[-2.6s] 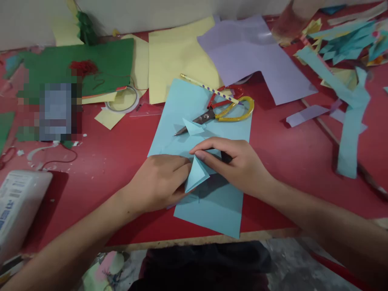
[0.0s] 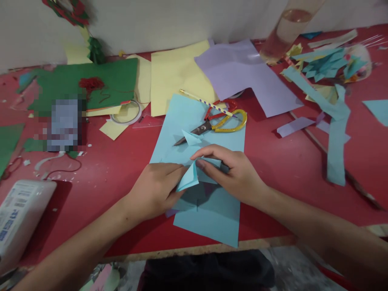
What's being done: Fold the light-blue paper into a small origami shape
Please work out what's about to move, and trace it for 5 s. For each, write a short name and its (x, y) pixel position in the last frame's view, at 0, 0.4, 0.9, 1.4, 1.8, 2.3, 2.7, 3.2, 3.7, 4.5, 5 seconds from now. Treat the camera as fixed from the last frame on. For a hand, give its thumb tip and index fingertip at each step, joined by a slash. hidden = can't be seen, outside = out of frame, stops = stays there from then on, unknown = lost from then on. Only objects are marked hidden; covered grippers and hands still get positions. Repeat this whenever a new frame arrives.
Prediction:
light-blue origami paper: (195, 172) (195, 168) (193, 160) (193, 160) (193, 159) (192, 155) (188, 147) (189, 152) (192, 156) (193, 156) (195, 160)
left hand: (192, 180)/(184, 186) (189, 170)/(184, 185) (169, 147)/(180, 177) (175, 153)/(181, 181) (179, 156)/(178, 179) (178, 152)/(180, 170) (175, 149)/(178, 129) (181, 156)/(184, 142) (175, 159)/(189, 141) (169, 149)/(188, 159) (186, 164)/(192, 155)
right hand: (197, 162)/(192, 160) (200, 161)/(195, 160) (201, 155)/(198, 155) (200, 156)/(198, 155) (199, 159)/(197, 152) (203, 153)/(199, 143) (200, 159)/(199, 135) (200, 159)/(198, 142) (202, 150)/(201, 136) (206, 152)/(204, 145) (204, 176)/(197, 147)

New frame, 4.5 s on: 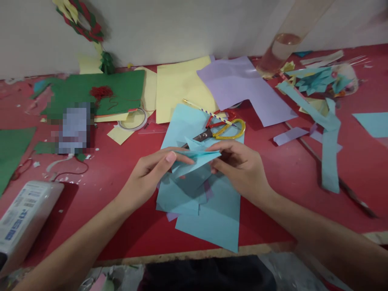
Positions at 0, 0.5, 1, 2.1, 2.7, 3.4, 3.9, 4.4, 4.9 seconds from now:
light-blue origami paper: (196, 162) (198, 165) (197, 156) (198, 165) (195, 178) (190, 175) (190, 171) (195, 164) (192, 165)
left hand: (175, 155)/(191, 165) (189, 169)/(195, 161) (187, 170)/(192, 149) (184, 166)/(194, 155) (185, 169)/(193, 162) (183, 170)/(190, 167) (181, 166)/(188, 148) (190, 169)/(190, 152) (184, 160)/(187, 157)
right hand: (207, 158)/(206, 152) (207, 180)/(200, 154) (206, 157)/(201, 147) (206, 155)/(203, 151) (200, 164)/(199, 156) (198, 167)/(197, 153) (202, 160)/(199, 151) (203, 165)/(201, 158) (217, 160)/(210, 137)

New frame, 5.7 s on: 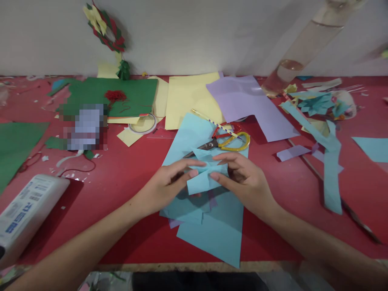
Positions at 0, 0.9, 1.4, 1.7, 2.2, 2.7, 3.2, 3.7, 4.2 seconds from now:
right hand: (211, 173)/(212, 161) (213, 170)/(213, 166) (213, 172)/(214, 164) (214, 175)/(216, 165) (220, 168)/(216, 165) (220, 169)/(215, 164) (219, 170)/(213, 165) (218, 172)/(214, 161) (214, 176)/(210, 170)

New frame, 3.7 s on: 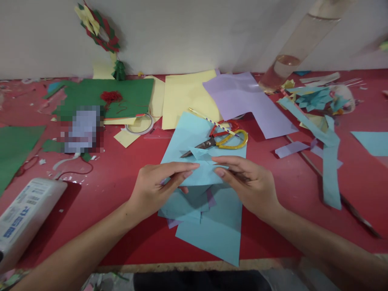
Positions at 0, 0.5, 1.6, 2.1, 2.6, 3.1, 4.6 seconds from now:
light-blue origami paper: (205, 174) (205, 177) (206, 182) (206, 181) (202, 186) (201, 188) (205, 193)
left hand: (188, 172)/(197, 167) (188, 176)/(201, 173) (198, 181)/(204, 162) (202, 188)/(205, 162) (207, 197)/(209, 167) (206, 197)/(209, 163) (203, 198)/(210, 181)
right hand: (215, 170)/(211, 160) (212, 174)/(207, 168) (212, 177)/(206, 173) (212, 177)/(206, 173) (210, 181)/(203, 178) (210, 182)/(203, 179) (210, 187)/(204, 188)

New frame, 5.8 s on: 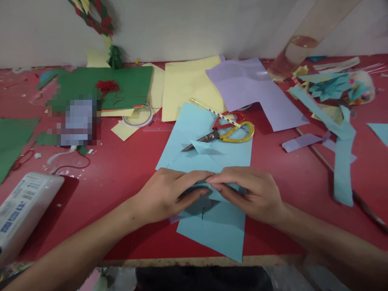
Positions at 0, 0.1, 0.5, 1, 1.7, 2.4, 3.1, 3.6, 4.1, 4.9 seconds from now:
left hand: (202, 192)/(210, 179) (203, 190)/(206, 182) (200, 188)/(200, 187) (200, 188)/(197, 189) (199, 190)/(194, 191) (199, 191)/(193, 193) (199, 191)/(191, 195) (199, 191)/(191, 193) (200, 189)/(195, 188) (200, 187)/(193, 186)

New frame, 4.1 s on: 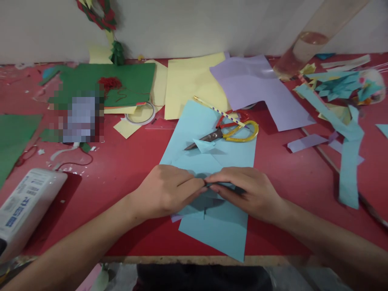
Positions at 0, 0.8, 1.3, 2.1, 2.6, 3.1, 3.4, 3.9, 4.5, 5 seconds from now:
left hand: (203, 188)/(197, 187) (203, 186)/(196, 185) (203, 189)/(193, 190) (203, 196)/(191, 198) (202, 195)/(191, 197) (200, 193)/(190, 199) (198, 191)/(190, 198) stops
right hand: (213, 186)/(207, 183) (214, 184)/(207, 183) (213, 185)/(205, 184) (212, 189)/(205, 189) stops

